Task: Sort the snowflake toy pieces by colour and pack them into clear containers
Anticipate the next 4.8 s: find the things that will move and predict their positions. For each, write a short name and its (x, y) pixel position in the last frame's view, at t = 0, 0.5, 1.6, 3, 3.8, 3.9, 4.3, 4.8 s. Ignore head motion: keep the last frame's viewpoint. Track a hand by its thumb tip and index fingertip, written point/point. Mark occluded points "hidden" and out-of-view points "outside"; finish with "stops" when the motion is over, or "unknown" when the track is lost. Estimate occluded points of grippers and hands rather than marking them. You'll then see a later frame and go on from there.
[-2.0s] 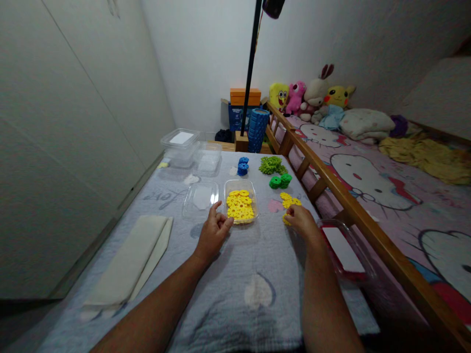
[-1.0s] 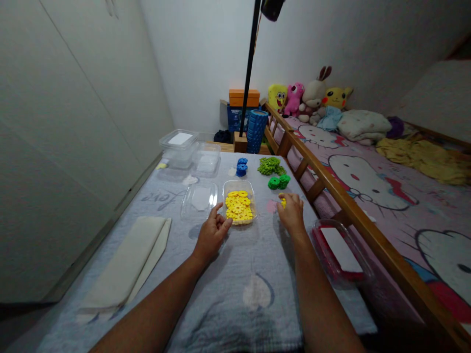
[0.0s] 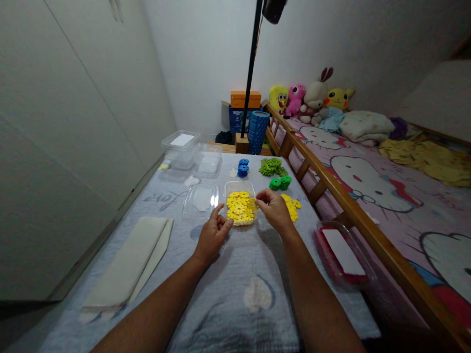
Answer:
yellow snowflake piece: hidden (287, 204) (249, 197) hidden hidden hidden hidden hidden
yellow snowflake piece: hidden hidden hidden (296, 204) (295, 202) (295, 202) (294, 203) (290, 193)
right hand: (256, 201)/(255, 201) (286, 206)/(280, 200) (250, 199)/(246, 194) (253, 200)/(250, 196) (298, 204)/(297, 199) (298, 204)/(297, 199) (293, 204)/(295, 203) (289, 192)/(287, 190)

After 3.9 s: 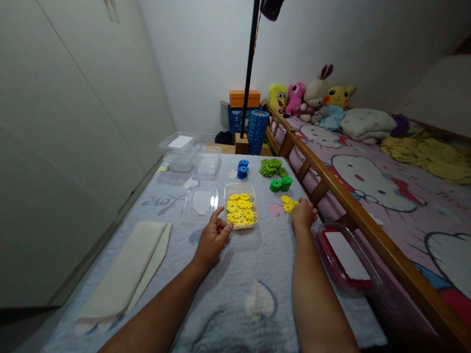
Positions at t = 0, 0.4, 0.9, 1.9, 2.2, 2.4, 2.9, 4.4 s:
yellow snowflake piece: (297, 204) (295, 205) (292, 195) hidden hidden hidden hidden hidden
right hand: (300, 206)/(298, 200) (294, 206)/(296, 204) (290, 193)/(288, 191) (288, 213)/(289, 208) (287, 215)/(287, 212) (280, 207)/(283, 207) (257, 200)/(254, 197) (268, 198)/(263, 196)

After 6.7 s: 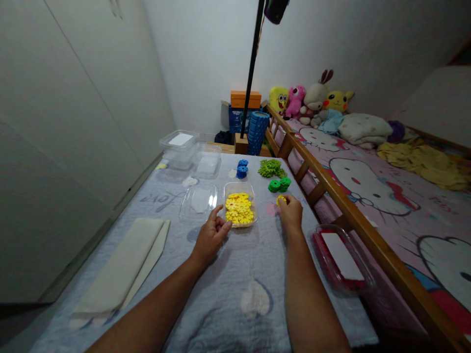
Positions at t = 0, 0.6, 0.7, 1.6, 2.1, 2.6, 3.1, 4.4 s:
yellow snowflake piece: hidden hidden hidden (276, 205) (259, 197) hidden hidden hidden
left hand: (230, 221)/(224, 206) (230, 221)/(224, 206) (230, 221)/(224, 207) (230, 221)/(224, 207) (230, 221)/(224, 206) (231, 221)/(225, 207) (230, 221)/(224, 206) (210, 210)/(206, 199)
right hand: (279, 199)/(277, 198) (255, 195)/(253, 189) (271, 192)/(268, 189) (277, 201)/(276, 201) (260, 192)/(262, 192) (257, 192)/(255, 188) (281, 206)/(281, 204) (257, 203)/(255, 197)

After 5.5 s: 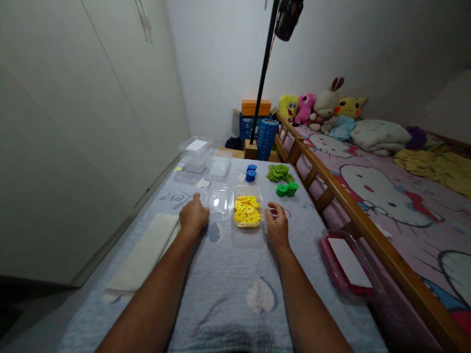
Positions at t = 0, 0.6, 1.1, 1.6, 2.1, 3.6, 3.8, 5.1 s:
clear plastic lid with white label: (215, 203) (213, 214) (243, 205) (249, 206) stops
left hand: (203, 208)/(198, 196) (204, 200)/(206, 197) (250, 215)/(253, 206) (238, 207)/(236, 196) (235, 204)/(235, 200) (235, 197)/(235, 201) (235, 197)/(235, 202) (237, 188)/(236, 193)
right hand: (267, 210)/(267, 205) (269, 209)/(268, 204) (252, 204)/(255, 196) (268, 200)/(268, 197) (263, 202)/(263, 197) (259, 202)/(259, 203) (259, 202)/(257, 203) (255, 184)/(260, 194)

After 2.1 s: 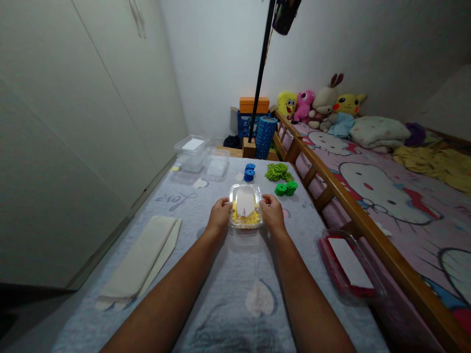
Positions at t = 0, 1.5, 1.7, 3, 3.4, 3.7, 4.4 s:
left hand: (232, 205)/(233, 200) (232, 197)/(233, 201) (232, 198)/(233, 202) (235, 188)/(233, 194) (234, 189)/(233, 193) (236, 190)/(234, 193) (232, 190)/(233, 195)
right hand: (262, 202)/(261, 197) (257, 203)/(257, 203) (258, 203)/(256, 204) (253, 184)/(258, 194) stops

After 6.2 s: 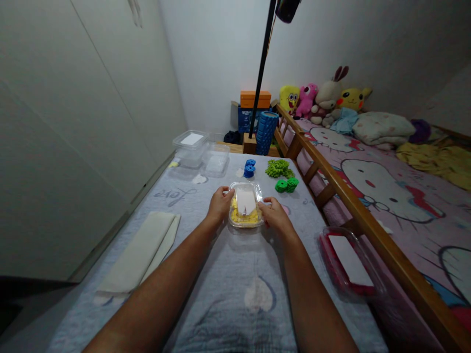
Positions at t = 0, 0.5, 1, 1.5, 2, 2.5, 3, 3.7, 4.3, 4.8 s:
left hand: (234, 189)/(232, 190) (236, 205)/(231, 206) (236, 204)/(231, 206) (236, 205)/(231, 207) (237, 206)/(231, 206) (236, 205)/(231, 206) (233, 206)/(229, 204) stops
right hand: (257, 203)/(261, 201) (260, 213)/(262, 209) (259, 213)/(261, 208) (259, 217)/(261, 208) (259, 218)/(261, 206) (260, 210)/(260, 206) (261, 204)/(263, 203) (263, 200)/(265, 199) (262, 193)/(260, 198) (260, 194)/(259, 199)

